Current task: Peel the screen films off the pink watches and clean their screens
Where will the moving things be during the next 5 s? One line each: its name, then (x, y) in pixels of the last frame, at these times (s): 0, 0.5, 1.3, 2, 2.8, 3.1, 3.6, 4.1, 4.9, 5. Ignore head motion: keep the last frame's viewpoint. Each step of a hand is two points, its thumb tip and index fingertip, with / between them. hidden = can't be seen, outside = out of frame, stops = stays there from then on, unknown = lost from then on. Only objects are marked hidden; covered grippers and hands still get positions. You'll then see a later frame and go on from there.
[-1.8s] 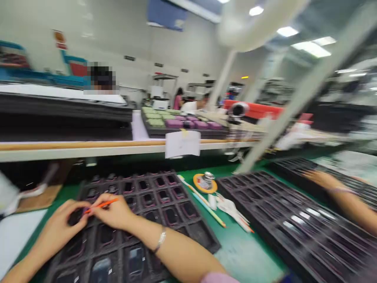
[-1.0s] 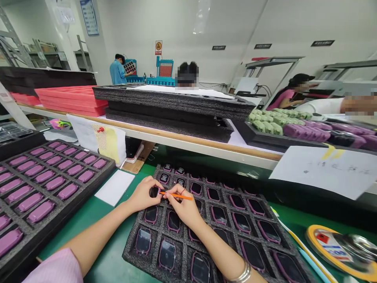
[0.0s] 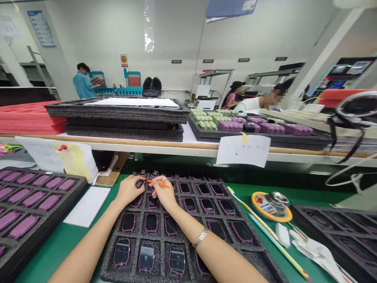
orange stick tool: (159, 183) (157, 188) (177, 177) (171, 181) (180, 180) (175, 199) (202, 233) (210, 245) (203, 238) (203, 237)
pink smartwatch: hidden hidden (171, 204) (171, 204) (171, 204) (171, 203) (186, 231) (193, 244) (188, 233) (187, 232)
left hand: (144, 184)/(144, 179) (145, 185)/(143, 181) (158, 188)/(160, 182) (160, 185)/(158, 182) (161, 187)/(159, 176) (163, 182)/(163, 177) (187, 223)/(188, 236) (193, 239)/(194, 252) (188, 229)/(193, 241) (187, 228)/(192, 237)
right hand: (151, 178)/(151, 179) (147, 185)/(149, 187) (168, 171)/(168, 171) (162, 176)/(162, 178) (169, 178)/(168, 181) (165, 199)/(170, 199) (188, 241)/(184, 216) (193, 253)/(189, 224) (188, 244)/(186, 218) (188, 242)/(185, 217)

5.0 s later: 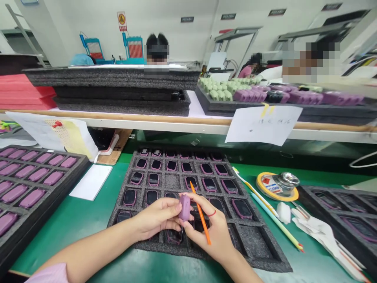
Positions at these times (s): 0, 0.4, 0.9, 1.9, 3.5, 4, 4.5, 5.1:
orange stick tool: (200, 213) (208, 210) (304, 250) (203, 212) hidden hidden (219, 184) (212, 190)
pink smartwatch: (184, 208) (179, 203) (179, 205) (183, 211) hidden hidden hidden (166, 169)
left hand: (185, 205)/(190, 213) (179, 201)/(181, 204) (177, 204)/(180, 206) (181, 206)/(187, 212) unknown
right hand: (185, 216)/(184, 194) (195, 211)/(193, 191) (270, 243)/(232, 212) (188, 219)/(181, 193) unknown

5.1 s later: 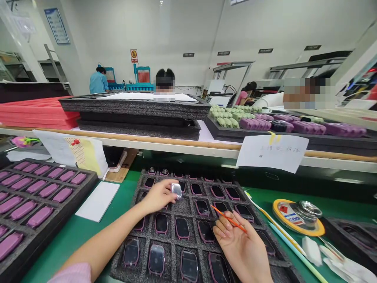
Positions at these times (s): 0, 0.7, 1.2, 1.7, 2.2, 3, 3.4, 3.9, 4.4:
orange stick tool: (229, 219) (185, 167) (183, 171) (180, 172) (184, 170) (181, 169) (175, 172) stops
left hand: (174, 195)/(177, 184) (169, 171)/(166, 167) (168, 170)/(164, 166) unknown
right hand: (232, 210)/(229, 215) (177, 161)/(175, 163) (174, 166)/(174, 166) (173, 167)/(173, 167) (175, 165)/(174, 164) (170, 166)/(169, 165) (168, 168)/(167, 167) (167, 170)/(165, 169) (166, 170)/(165, 169)

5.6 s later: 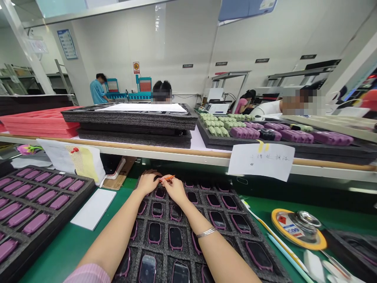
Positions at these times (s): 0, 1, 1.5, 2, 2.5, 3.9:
orange stick tool: (167, 178) (174, 177) (189, 185) hidden hidden hidden
left hand: (162, 178)/(161, 174) (161, 177)/(159, 171) (165, 172)/(155, 163) unknown
right hand: (160, 178)/(159, 177) (164, 173)/(163, 173) (180, 181)/(174, 185) unknown

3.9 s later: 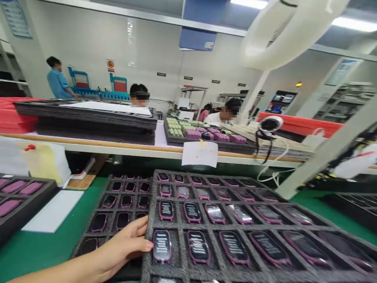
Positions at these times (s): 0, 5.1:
black foam tray of watches: (247, 236) (153, 221)
left hand: (155, 247)/(164, 219) (138, 163)/(139, 166)

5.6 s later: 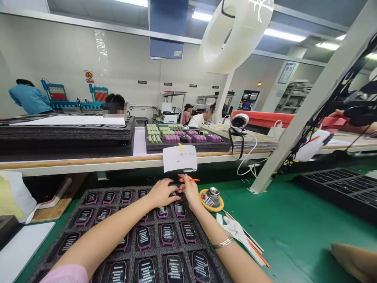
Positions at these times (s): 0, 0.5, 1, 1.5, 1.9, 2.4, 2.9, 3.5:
orange stick tool: (190, 179) (191, 181) (189, 181) (195, 182) (173, 181) (173, 182) (173, 182) (159, 180)
left hand: (180, 198)/(179, 191) (178, 199)/(177, 191) (179, 196)/(175, 188) (169, 202)/(164, 198) (164, 198)/(161, 194) (163, 196)/(160, 188) (162, 197)/(156, 191) (146, 199)/(145, 194)
right hand: (182, 173)/(178, 175) (181, 180)/(181, 180) (177, 181)/(178, 182) (179, 180)/(178, 180) (162, 179)/(161, 183) (162, 181)/(162, 186) (162, 183)/(162, 185) (148, 181)/(148, 182)

